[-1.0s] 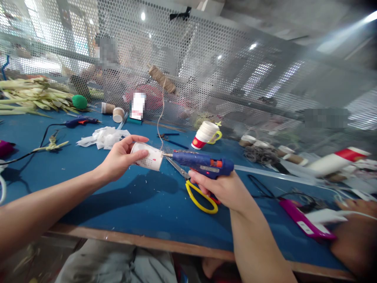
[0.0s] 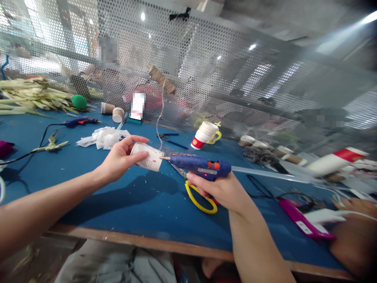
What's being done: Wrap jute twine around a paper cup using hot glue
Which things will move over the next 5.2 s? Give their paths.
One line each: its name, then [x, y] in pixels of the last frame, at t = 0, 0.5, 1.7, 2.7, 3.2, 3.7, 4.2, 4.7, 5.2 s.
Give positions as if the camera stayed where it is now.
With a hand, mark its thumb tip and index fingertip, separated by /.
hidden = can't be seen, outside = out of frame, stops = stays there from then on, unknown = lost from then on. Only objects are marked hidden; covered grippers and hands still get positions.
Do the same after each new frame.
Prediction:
small white paper cup: [147, 156] [147, 157] [147, 157] [147, 156] [147, 157] [153, 156] [161, 165] [157, 166] [157, 175]
blue hot glue gun: [200, 166] [200, 166] [205, 165] [201, 169] [204, 164] [201, 154] [195, 155] [194, 157] [186, 158]
jute twine strand: [158, 119] [159, 118] [159, 119] [160, 119] [160, 119] [162, 118] [167, 119] [168, 119] [164, 119]
left hand: [149, 153]/[147, 143] [149, 152]/[147, 142] [149, 152]/[147, 142] [148, 152]/[146, 142] [149, 154]/[147, 143] [152, 161]/[148, 137] [154, 182]/[155, 153] [164, 169]/[167, 159] [160, 183]/[167, 172]
right hand: [187, 174]/[193, 183] [187, 174]/[192, 182] [189, 173]/[192, 181] [187, 177]/[192, 183] [189, 174]/[193, 181] [187, 159]/[188, 157] [177, 164]/[179, 158] [176, 165]/[178, 159] [174, 168]/[174, 166]

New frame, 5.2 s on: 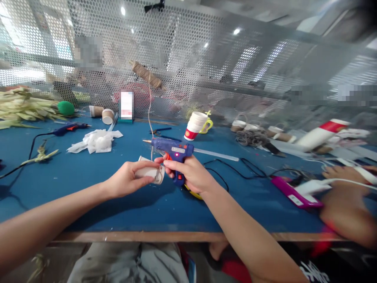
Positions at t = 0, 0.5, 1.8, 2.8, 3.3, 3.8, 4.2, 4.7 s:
small white paper cup: [150, 171] [138, 159] stops
blue hot glue gun: [174, 150] [189, 154] [186, 158] [187, 159] [187, 161] [188, 161] [189, 161] [191, 157]
jute twine strand: [149, 115] [141, 115] stops
left hand: [153, 178]/[159, 166] [140, 154]/[144, 151] [140, 154]/[144, 152] [139, 155]/[144, 152] [140, 156]/[144, 153] [140, 159]/[145, 154] stops
right hand: [164, 162]/[164, 160] [178, 165]/[184, 171] [178, 169]/[183, 172] [178, 170]/[183, 173] [179, 171]/[184, 174] [179, 172]/[184, 174] [180, 171]/[185, 174] [180, 169]/[188, 175]

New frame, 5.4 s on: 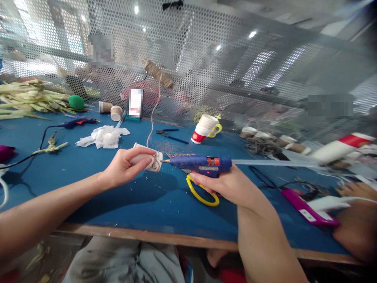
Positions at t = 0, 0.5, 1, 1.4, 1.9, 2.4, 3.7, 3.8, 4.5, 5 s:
blue hot glue gun: [201, 164] [202, 163] [203, 164] [203, 164] [203, 163] [204, 159] [206, 159] [207, 162] [203, 156] [204, 155]
jute twine strand: [153, 114] [152, 114] [153, 114] [153, 114] [153, 114] [153, 114] [155, 114] [154, 114] [156, 114] [162, 114]
right hand: [190, 175]/[197, 180] [191, 174]/[200, 181] [191, 174]/[201, 182] [192, 174]/[201, 182] [191, 174]/[196, 179] [191, 170]/[201, 180] [192, 170]/[199, 178] [193, 173]/[198, 180] [191, 168]/[199, 175] [192, 167]/[199, 174]

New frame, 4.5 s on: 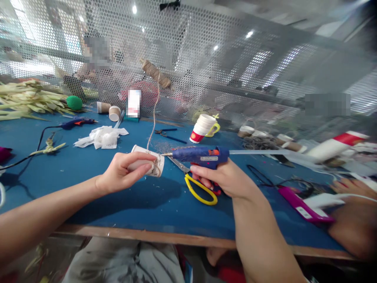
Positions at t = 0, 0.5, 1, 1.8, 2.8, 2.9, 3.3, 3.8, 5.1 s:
small white paper cup: [148, 161] [148, 160] [148, 160] [148, 161] [146, 160] [146, 160] [150, 165] [150, 169] [150, 172]
blue hot glue gun: [201, 156] [202, 155] [204, 159] [202, 156] [190, 143] [189, 145] [194, 150] stops
jute twine strand: [154, 114] [160, 114] [158, 114] [158, 114] [153, 110] [152, 110] [155, 113] [172, 118] [165, 119]
right hand: [189, 167]/[197, 174] [190, 167]/[197, 173] [191, 170]/[198, 177] [190, 168]/[198, 176] [188, 145]/[191, 152] [188, 145]/[191, 154] [163, 138]/[154, 151] [168, 142]/[167, 146] [161, 149]/[162, 156]

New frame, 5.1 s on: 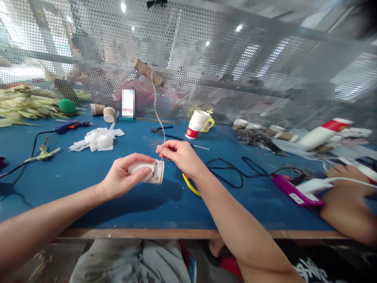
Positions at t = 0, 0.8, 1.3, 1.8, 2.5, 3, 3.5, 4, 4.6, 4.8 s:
small white paper cup: [147, 171] [147, 170] [147, 171] [146, 169] [146, 170] [145, 169] [145, 167] [143, 163] stops
jute twine strand: [158, 117] [161, 118] [158, 117] [160, 118] [156, 118] [156, 118] [155, 118] [149, 118] stops
left hand: [150, 170]/[153, 163] [149, 169]/[152, 163] [149, 170]/[153, 164] [148, 169]/[152, 163] [148, 168]/[151, 163] [149, 163]/[149, 160] [148, 160]/[149, 157] [145, 154]/[147, 153] stops
right hand: [156, 147]/[158, 154] [160, 143]/[163, 149] [156, 148]/[159, 155] [159, 145]/[161, 153] [153, 150]/[158, 158] [151, 152]/[158, 160] [151, 151]/[155, 159] [158, 175]/[160, 172] [157, 170]/[159, 172] [157, 168]/[158, 170]

